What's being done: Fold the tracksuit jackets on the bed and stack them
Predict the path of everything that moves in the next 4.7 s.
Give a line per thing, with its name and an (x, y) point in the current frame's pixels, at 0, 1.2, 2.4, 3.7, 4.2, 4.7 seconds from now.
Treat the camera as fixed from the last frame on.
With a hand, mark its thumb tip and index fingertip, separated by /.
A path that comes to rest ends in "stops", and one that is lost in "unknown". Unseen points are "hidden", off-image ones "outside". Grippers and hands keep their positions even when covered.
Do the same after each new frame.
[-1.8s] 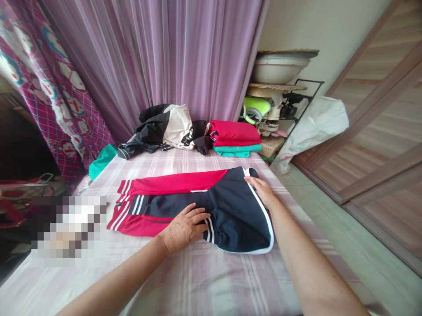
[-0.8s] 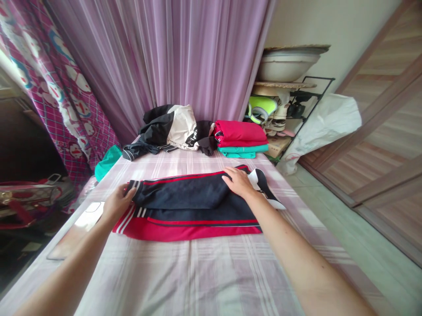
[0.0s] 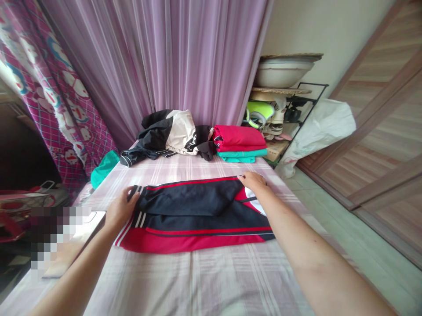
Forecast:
red and navy tracksuit jacket: (196, 214) (196, 216) (206, 214) (218, 215) (227, 212) (223, 214)
left hand: (138, 192)/(134, 188) (170, 194)/(166, 185) (132, 201)/(126, 207) (185, 179)/(181, 175) (194, 176)/(193, 174) (185, 192)/(180, 189)
right hand: (239, 175)/(242, 175) (226, 179)/(229, 172) (220, 205)/(217, 197) (229, 208)/(224, 199) (256, 203)/(254, 192) (256, 201)/(260, 202)

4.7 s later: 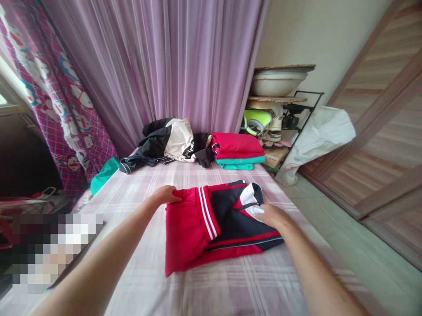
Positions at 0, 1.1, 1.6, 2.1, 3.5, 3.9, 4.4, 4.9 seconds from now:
red and navy tracksuit jacket: (218, 224) (179, 217) (179, 217) (178, 213) (178, 208) (178, 207) (180, 210) (179, 211)
left hand: (180, 200)/(175, 197) (144, 216)/(149, 224) (154, 223)/(153, 220) (147, 214)/(145, 217) (180, 218)/(177, 204) (179, 217)/(175, 202) (162, 217)/(158, 204) (174, 224)/(171, 208)
right hand: (252, 210)/(256, 211) (207, 212)/(213, 222) (198, 216)/(205, 220) (207, 208)/(213, 212) (182, 222)/(180, 208) (181, 218)/(181, 204) (193, 222)/(189, 209) unknown

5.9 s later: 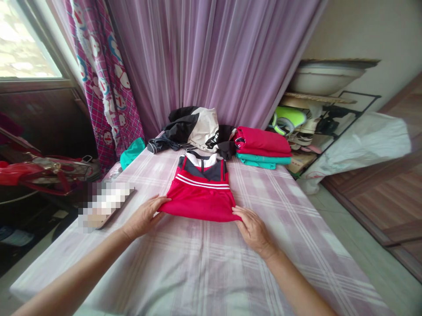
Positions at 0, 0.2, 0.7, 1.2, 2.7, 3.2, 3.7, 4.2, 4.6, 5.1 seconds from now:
red and navy tracksuit jacket: (200, 190) (202, 195) (201, 185) (201, 187) (203, 194) (202, 196) (201, 195) stops
left hand: (165, 210)/(171, 200) (161, 199)/(164, 198) (180, 166)/(172, 165) (181, 177)/(175, 164) (190, 187)/(191, 180) (191, 185)/(189, 177) (204, 177)/(203, 174) (197, 181)/(193, 173) (193, 184)/(192, 177) (194, 187)/(192, 179)
right hand: (238, 218)/(229, 211) (248, 204)/(243, 202) (221, 173)/(226, 168) (223, 173)/(224, 165) (223, 191)/(221, 184) (200, 186)/(200, 177) (205, 185)/(207, 177) (206, 185)/(208, 177) (207, 186)/(208, 178) (207, 189)/(207, 181)

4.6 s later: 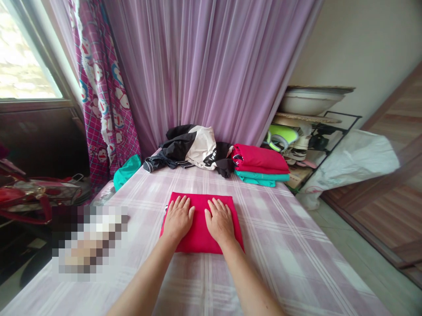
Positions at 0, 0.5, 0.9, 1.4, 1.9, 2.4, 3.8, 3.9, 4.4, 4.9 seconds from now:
red and navy tracksuit jacket: (200, 223) (201, 220) (201, 220) (199, 221) (202, 222) (203, 223) (203, 222) (202, 222) (208, 214) (274, 176)
left hand: (192, 207)/(190, 199) (193, 211)/(190, 201) (193, 212)/(190, 201) (193, 209)/(190, 198) (195, 209)/(192, 197) (197, 208)/(195, 198) (172, 215)/(166, 219) (172, 216)/(166, 221) (181, 203)/(181, 200) (243, 178)/(241, 174)
right hand: (207, 210)/(208, 200) (207, 212)/(207, 203) (207, 213)/(207, 202) (203, 205)/(202, 197) (231, 206)/(230, 199) (216, 222)/(213, 209) (234, 222)/(237, 232) (232, 223)/(236, 232) (231, 214)/(233, 212) (296, 181)/(304, 180)

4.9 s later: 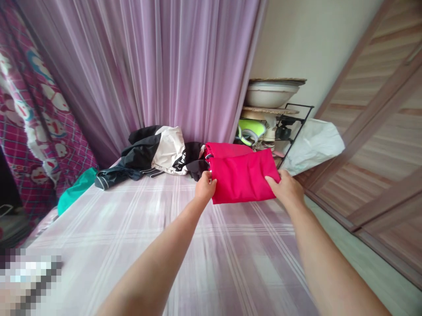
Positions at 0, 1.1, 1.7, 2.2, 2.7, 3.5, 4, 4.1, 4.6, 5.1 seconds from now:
red and navy tracksuit jacket: (243, 177) (245, 186) stops
dark tracksuit jacket with mint panels: (115, 176) (115, 176) (118, 172) (119, 176) (137, 206) (174, 220) (195, 227) (199, 228) (197, 231) (188, 233)
black and white tracksuit jacket: (165, 151) (165, 151) (165, 151) (165, 151) (165, 151) (161, 162) (157, 165) (158, 163) (165, 161) (157, 159)
left hand: (214, 183)/(212, 178) (140, 195)/(142, 193) (113, 182)/(114, 183) (145, 192)/(148, 196) (181, 226)/(175, 227) (142, 185)/(150, 173) (130, 172)/(129, 161) (147, 179)/(142, 161) (180, 179)/(180, 171) (157, 185)/(161, 180)
right hand: (266, 178)/(273, 175) (211, 207)/(210, 205) (212, 207)/(210, 204) (213, 207)/(209, 205) (212, 205)/(209, 201) (230, 214)/(228, 213) unknown

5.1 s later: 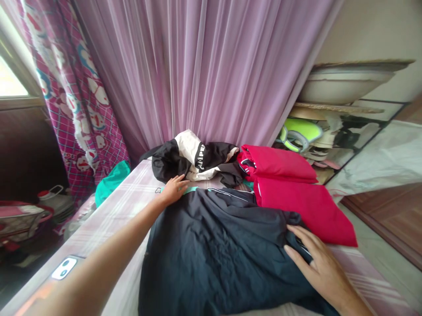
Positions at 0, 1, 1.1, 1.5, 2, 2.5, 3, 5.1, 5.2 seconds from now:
dark tracksuit jacket with mint panels: (221, 253) (226, 268) (224, 249) (226, 287) (223, 281) (215, 178) (221, 295) (227, 211) (226, 209)
left hand: (187, 187)/(189, 182) (153, 216)/(156, 204) (147, 219)/(150, 203) (129, 232)/(135, 228) (163, 216)/(171, 206) (115, 124)/(120, 117) (101, 288)/(118, 278) (182, 160)/(179, 151) (178, 179)/(177, 173)
right hand: (289, 246)/(287, 227) (328, 293)/outside (325, 263)/(317, 253) outside (266, 247)/(263, 239) (336, 102)/(325, 108) (356, 314)/(330, 290) (287, 174)/(288, 161) (288, 181)/(286, 172)

